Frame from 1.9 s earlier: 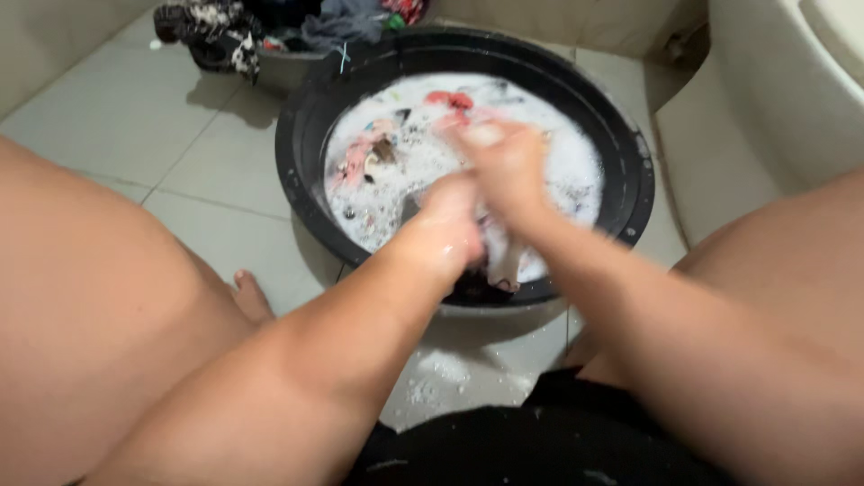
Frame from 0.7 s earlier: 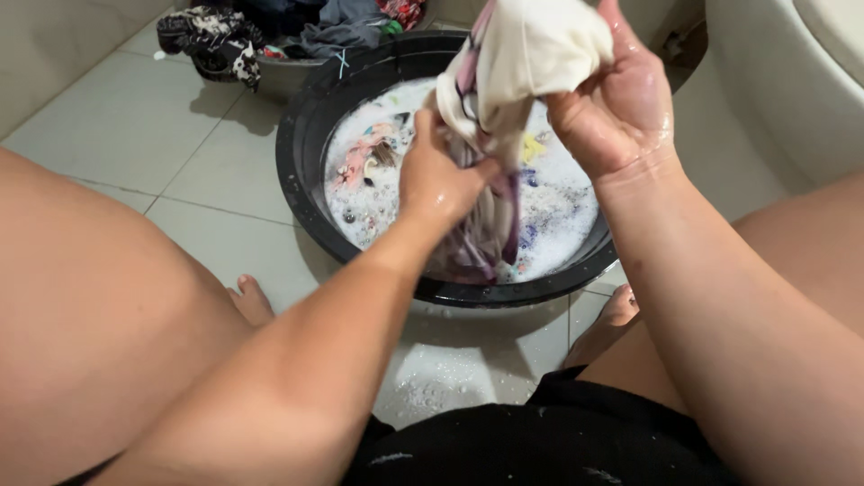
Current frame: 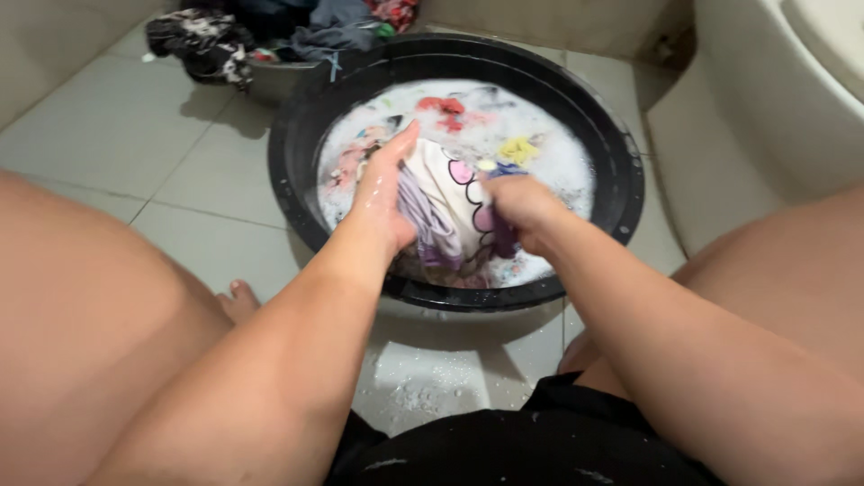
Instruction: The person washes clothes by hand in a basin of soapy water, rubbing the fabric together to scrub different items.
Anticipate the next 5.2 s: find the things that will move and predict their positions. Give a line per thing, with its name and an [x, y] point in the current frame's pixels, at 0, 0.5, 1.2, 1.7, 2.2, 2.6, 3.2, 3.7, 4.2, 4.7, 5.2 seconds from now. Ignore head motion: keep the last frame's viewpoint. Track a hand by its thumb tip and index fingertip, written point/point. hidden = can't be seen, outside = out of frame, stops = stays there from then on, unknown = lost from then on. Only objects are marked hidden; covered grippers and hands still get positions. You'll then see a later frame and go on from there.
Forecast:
cream and purple cartoon-print garment: [452, 209] [490, 180] [454, 172] [459, 149] [436, 207] [440, 116] [453, 178] [431, 166] [458, 148] [441, 233] [417, 231]
left hand: [414, 125]/[441, 137] [404, 185]/[409, 203] [396, 76]/[422, 89] [397, 101]/[393, 90] [427, 152]/[440, 154] [316, 20]/[401, 4] [340, 120]/[367, 119] [369, 48]/[437, 61] [374, 44]/[446, 72] [406, 129]/[451, 147] [393, 156]/[399, 145]
right hand: [467, 190]/[460, 201] [563, 57]/[521, 71] [477, 159]/[448, 191] [599, 29]/[567, 44] [508, 164]/[504, 142] [472, 228]/[468, 223] [605, 126]/[618, 135] [472, 228]/[463, 242] [568, 79]/[509, 81] [422, 193]/[429, 187] [450, 178]/[446, 193]

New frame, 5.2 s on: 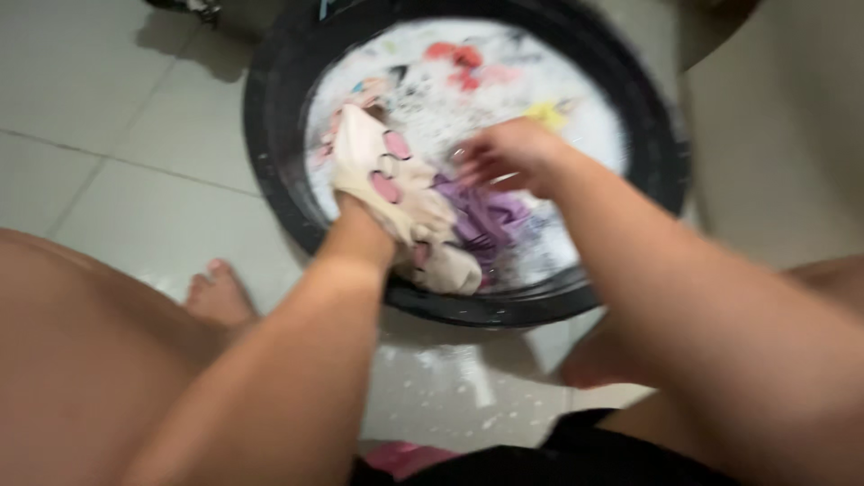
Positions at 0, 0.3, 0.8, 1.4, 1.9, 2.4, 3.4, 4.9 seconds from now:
cream and purple cartoon-print garment: [425, 209] [422, 209] [415, 203] [395, 172] [470, 190] [462, 189] [453, 209] [466, 280]
small pale yellow soap bar: [511, 125] [506, 122] [510, 154] hidden hidden hidden hidden [540, 197]
left hand: [400, 110]/[409, 96] [396, 139]/[404, 129] [392, 129]/[403, 126] [422, 102]/[441, 106] [503, 104]/[522, 121] [488, 81]/[510, 111] [480, 137]/[470, 158] [487, 158]/[512, 161]
right hand: [469, 141]/[462, 160] [516, 128]/[507, 111] [497, 154]/[502, 159] [404, 147]/[405, 126] [503, 111]/[458, 114] [506, 139]/[474, 139] [596, 115]/[587, 122] [403, 123]/[420, 170]

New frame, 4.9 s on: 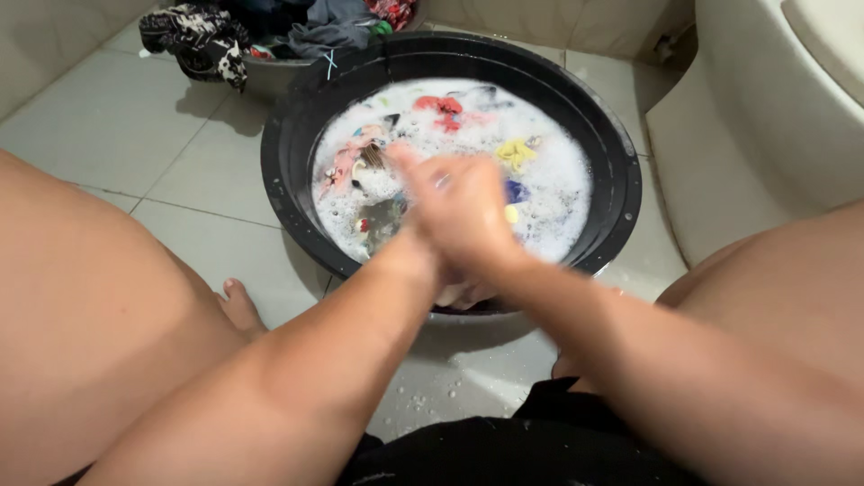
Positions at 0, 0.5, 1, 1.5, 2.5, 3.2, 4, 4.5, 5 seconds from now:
cream and purple cartoon-print garment: [459, 283] [454, 197] [439, 286] [470, 291] [452, 210] [510, 277] [494, 208] [488, 267] [473, 271]
left hand: [470, 193]/[489, 194] [431, 103]/[462, 117] [414, 187]/[429, 191] [460, 173]/[489, 188] [421, 110]/[436, 140] [485, 170]/[513, 180] [467, 113]/[499, 141] [490, 175]/[500, 188] [482, 159]/[499, 170]
right hand: [404, 165]/[417, 198] [511, 149]/[492, 169] [424, 172]/[423, 189] [411, 187]/[446, 209] [492, 139]/[493, 159] [465, 130]/[483, 162] [579, 85]/[542, 124] [471, 135]/[493, 172] [463, 131]/[470, 179]

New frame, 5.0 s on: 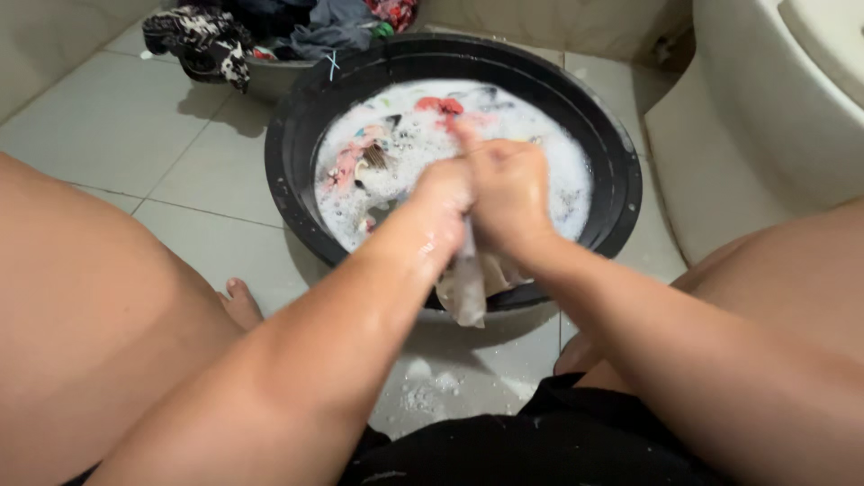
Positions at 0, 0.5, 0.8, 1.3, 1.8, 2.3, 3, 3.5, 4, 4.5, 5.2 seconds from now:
cream and purple cartoon-print garment: [473, 270] [486, 202] [484, 209] [467, 274] [460, 286] [479, 272] [470, 297] [476, 200] [500, 269] [475, 235] [467, 183]
left hand: [480, 160]/[497, 171] [430, 99]/[464, 129] [444, 108]/[458, 149] [466, 158]/[494, 184] [454, 152]/[487, 158] [475, 166]/[502, 179] [471, 164]/[502, 175] [412, 105]/[431, 124] [488, 182]/[515, 191] [439, 118]/[485, 141] [374, 93]/[423, 112]
right hand: [462, 131]/[469, 179] [582, 95]/[546, 127] [577, 93]/[532, 118] [440, 160]/[461, 196] [413, 160]/[428, 195] [458, 117]/[475, 170] [425, 157]/[442, 191] [585, 92]/[552, 115] [455, 134]/[477, 163] [476, 155]/[488, 151] [547, 114]/[517, 95]

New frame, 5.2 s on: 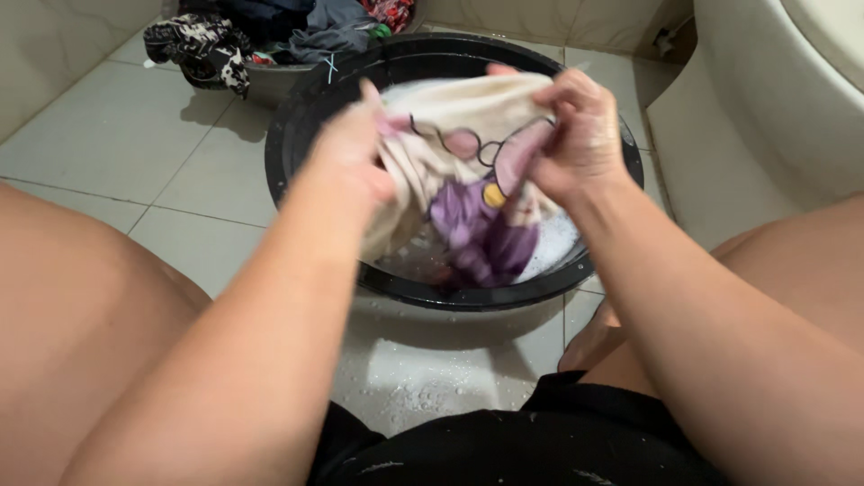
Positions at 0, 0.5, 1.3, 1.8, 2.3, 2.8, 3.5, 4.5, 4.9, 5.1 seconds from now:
cream and purple cartoon-print garment: [462, 175] [486, 272] [445, 175] [461, 250] [489, 254] [432, 192] [431, 181] [472, 275] [497, 227] [479, 173]
left hand: [365, 87]/[416, 104] [503, 165]/[521, 180] [329, 32]/[462, 74] [415, 158]/[459, 148] [442, 169]/[480, 183] [356, 37]/[422, 82] [344, 28]/[450, 75] [464, 166]/[495, 174] [485, 97]/[541, 167] [367, 31]/[516, 94]
right hand: [540, 102]/[509, 84] [451, 105]/[461, 132] [475, 155]/[465, 163] [361, 197]/[409, 209] [397, 176]/[422, 214] [469, 233]/[442, 212] [455, 190]/[436, 150] [407, 154]/[422, 185] [521, 63]/[520, 108] [553, 46]/[509, 93]

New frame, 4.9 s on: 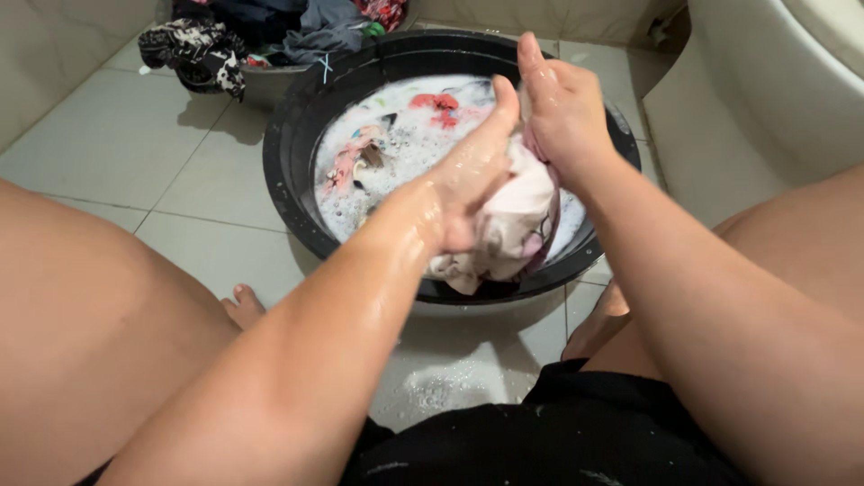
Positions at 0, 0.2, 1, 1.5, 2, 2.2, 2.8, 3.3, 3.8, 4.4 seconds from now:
cream and purple cartoon-print garment: [506, 219] [488, 164] [487, 174] [502, 233] [487, 189] [473, 191] [513, 233] [498, 182] [478, 259] [480, 218]
left hand: [494, 86]/[552, 156] [377, 16]/[527, 81] [400, 99]/[407, 136] [495, 153]/[516, 174] [477, 74]/[505, 108] [449, 57]/[475, 100] [519, 157]/[534, 178] [489, 87]/[517, 104] [486, 141]/[529, 168] [486, 103]/[511, 128]
right hand: [531, 51]/[529, 98] [564, 33]/[517, 83] [544, 73]/[527, 73] [473, 113]/[482, 136] [506, 113]/[470, 145] [492, 121]/[485, 153] [462, 102]/[478, 129] [556, 59]/[536, 110] [426, 170]/[430, 187] [475, 102]/[476, 129]

